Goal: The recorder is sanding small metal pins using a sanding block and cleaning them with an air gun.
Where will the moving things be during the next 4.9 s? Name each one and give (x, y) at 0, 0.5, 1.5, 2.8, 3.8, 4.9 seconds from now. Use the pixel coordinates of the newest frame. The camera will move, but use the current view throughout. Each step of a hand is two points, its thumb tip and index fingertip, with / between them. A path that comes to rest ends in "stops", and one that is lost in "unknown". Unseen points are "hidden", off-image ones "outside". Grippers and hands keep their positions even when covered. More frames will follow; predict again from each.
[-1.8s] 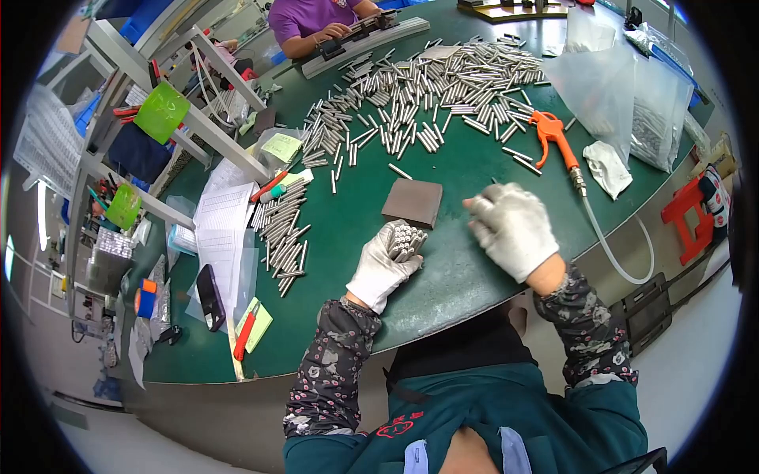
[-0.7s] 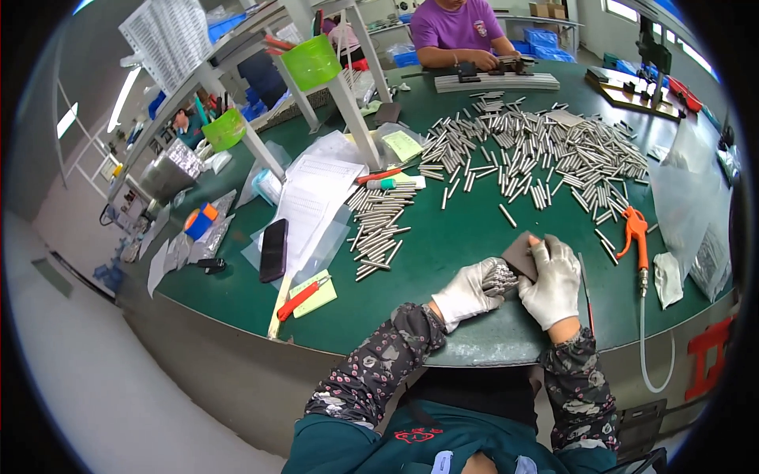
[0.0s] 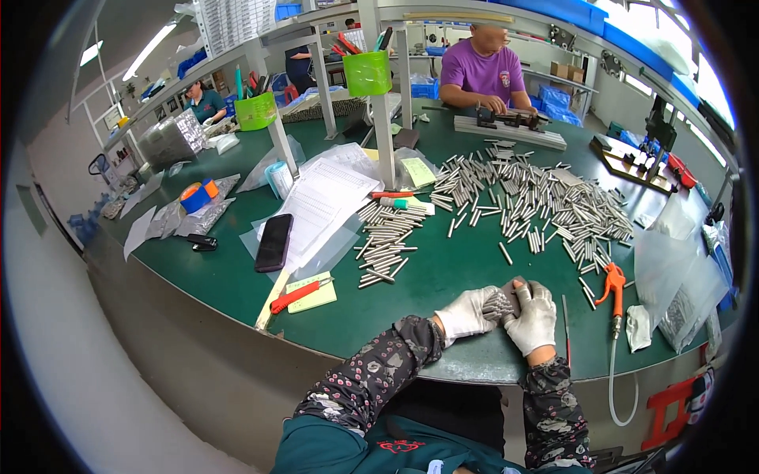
brown sanding block: (514, 295) (518, 295) (513, 295) (545, 290) (546, 283) (536, 285)
left hand: (496, 329)/(510, 300) (500, 328)/(512, 303) (494, 330)/(509, 301) (487, 331)/(497, 302) stops
right hand: (507, 313)/(519, 283) (509, 312)/(521, 282) (507, 315)/(519, 284) (535, 305)/(550, 277) (521, 307)/(528, 279) (524, 304)/(535, 276)

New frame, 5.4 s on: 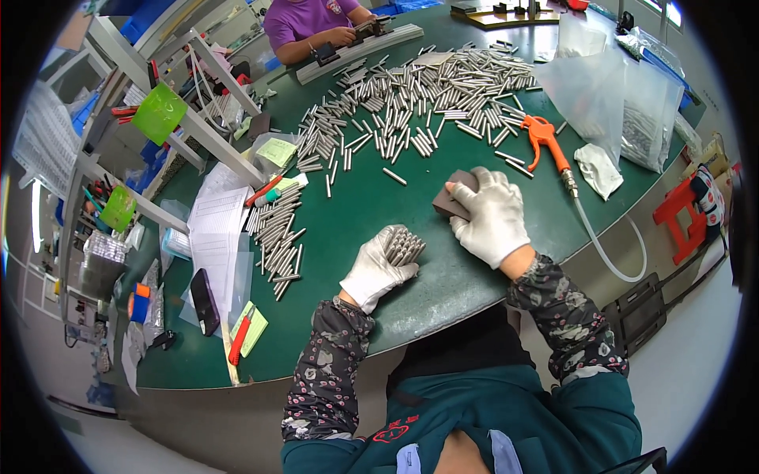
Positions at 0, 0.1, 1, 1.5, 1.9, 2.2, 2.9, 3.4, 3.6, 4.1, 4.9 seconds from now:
brown sanding block: (458, 196) (444, 207) (458, 205) (448, 216) (420, 222) (403, 242) (431, 208) (450, 211) (450, 211) (455, 210) (465, 207)
right hand: (445, 231)/(439, 196) (447, 230)/(441, 195) (450, 235)/(443, 203) (446, 240)/(440, 206) (431, 242)/(418, 208) (420, 243)/(403, 212) (432, 233)/(425, 199) (449, 235)/(445, 204) (448, 237)/(446, 202) (434, 247)/(433, 225) (421, 249)/(420, 240)

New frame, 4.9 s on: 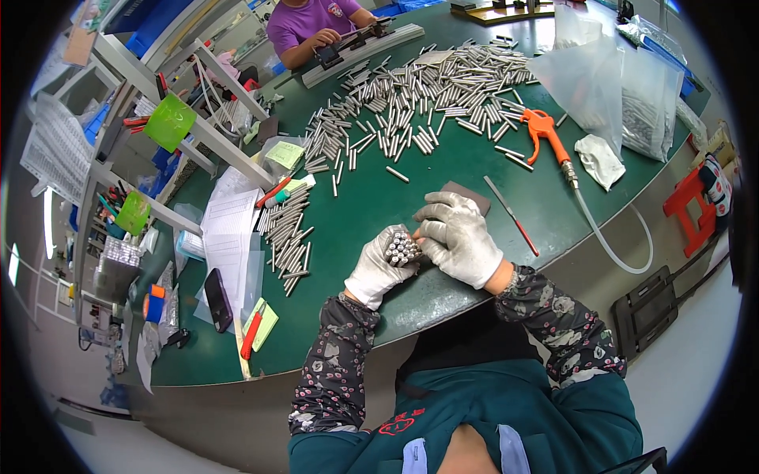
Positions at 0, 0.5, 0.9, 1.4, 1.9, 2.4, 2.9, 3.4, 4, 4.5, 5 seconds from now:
brown sanding block: (465, 201) (465, 201) (465, 201) (465, 201) (451, 206) (419, 232) (435, 200) (454, 205) (438, 227) (444, 229) (444, 234)
right hand: (422, 243)/(421, 235) (416, 234)/(415, 230) (418, 235)/(420, 231) (422, 233)/(421, 229) (428, 215)/(431, 208) (436, 249)/(419, 212) (442, 226)/(431, 192) (457, 228)/(450, 198) (449, 244)/(441, 206) (447, 256)/(436, 223) (448, 259)/(435, 227)

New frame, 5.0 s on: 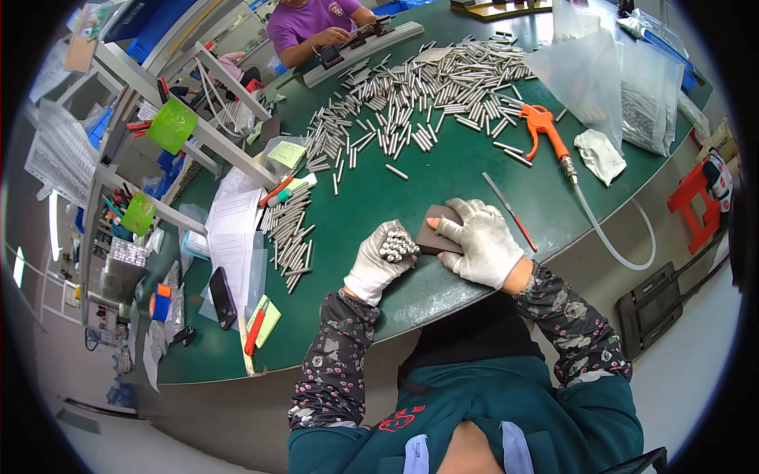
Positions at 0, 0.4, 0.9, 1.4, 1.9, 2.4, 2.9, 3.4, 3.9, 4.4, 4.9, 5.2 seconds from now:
brown sanding block: (442, 231) (442, 232) (444, 209) (401, 218) (398, 239) (443, 201) (463, 196) (463, 196) (445, 203) (375, 190) (397, 190) (383, 181)
left hand: (414, 261)/(404, 231) (415, 262)/(406, 231) (416, 261)/(409, 230) (420, 262)/(415, 223) (421, 257)/(411, 222) (421, 263)/(413, 226) (421, 263)/(417, 220) (420, 263)/(418, 224) (421, 264)/(417, 224) (423, 261)/(418, 224) (421, 260)/(417, 216) (422, 260)/(418, 217)
right hand: (447, 256)/(434, 223) (448, 256)/(435, 225) (441, 242)/(436, 201) (420, 239)/(400, 217) (420, 239)/(398, 214) (446, 221)/(440, 193) (405, 228)/(398, 223) (402, 226)/(397, 218) (454, 225)/(440, 185) (389, 223)/(373, 186) (404, 222)/(390, 185) (392, 210)/(383, 176)

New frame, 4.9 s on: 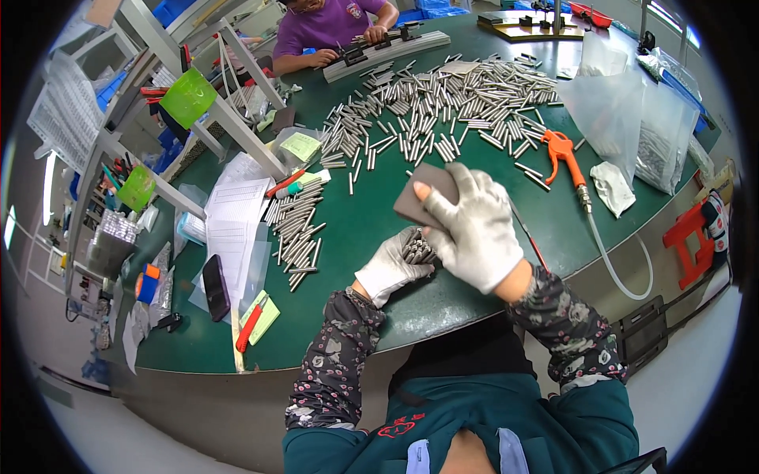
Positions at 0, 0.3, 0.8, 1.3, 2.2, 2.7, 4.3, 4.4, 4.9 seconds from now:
brown sanding block: (427, 198) (412, 187) (451, 214) (406, 201) (453, 215) (437, 240) (484, 220) stops
bundle of metal pins: (419, 249) (414, 253) (416, 248) (404, 254) (419, 247) hidden (418, 255) (420, 259) (423, 261)
orange air gun: (561, 150) (561, 150) (561, 150) (561, 150) (561, 150) (561, 150) (593, 184) (565, 266) (549, 349)
left hand: (432, 270)/(432, 226) (434, 271)/(434, 228) (431, 273)/(430, 231) (429, 264)/(432, 231) (432, 272)/(431, 231) (430, 272)/(427, 234) (427, 275)/(425, 242) (429, 275)/(428, 245) (431, 276)/(430, 248)
right hand: (427, 231)/(417, 192) (414, 218)/(409, 182) (447, 241)/(445, 200) (409, 230)/(400, 197) (450, 242)/(447, 205) (450, 249)/(441, 213) (603, 228)/(584, 204) (570, 305)/(552, 289) (541, 383)/(529, 375)

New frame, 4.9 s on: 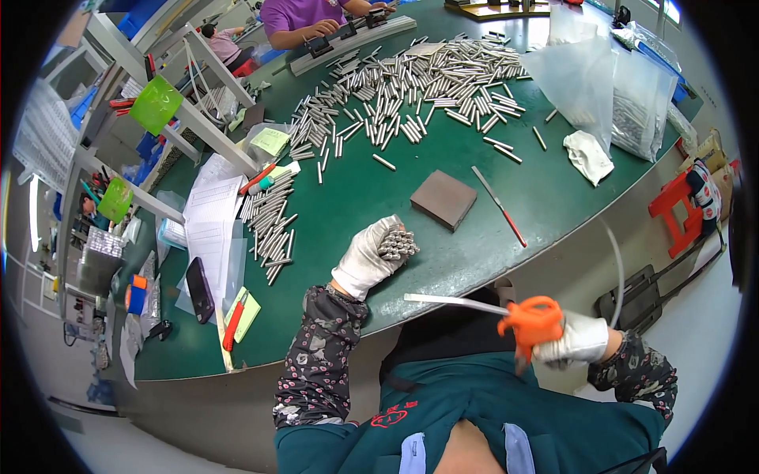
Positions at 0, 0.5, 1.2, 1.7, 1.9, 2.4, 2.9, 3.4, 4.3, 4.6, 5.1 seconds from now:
orange air gun: (534, 325) (531, 279) (518, 274) (523, 280) (528, 283) (523, 278) (524, 272) (523, 270) (512, 273) (511, 279) (565, 188)
right hand: (530, 360)/(517, 352) (531, 303)/(535, 294) (521, 297)/(521, 287) (527, 300)/(527, 291) (530, 302)/(529, 295) (526, 299)/(527, 295) (528, 296)/(528, 293) (527, 291)/(525, 286) (514, 294)/(514, 281) (514, 300)/(513, 283) (562, 214)/(562, 203)

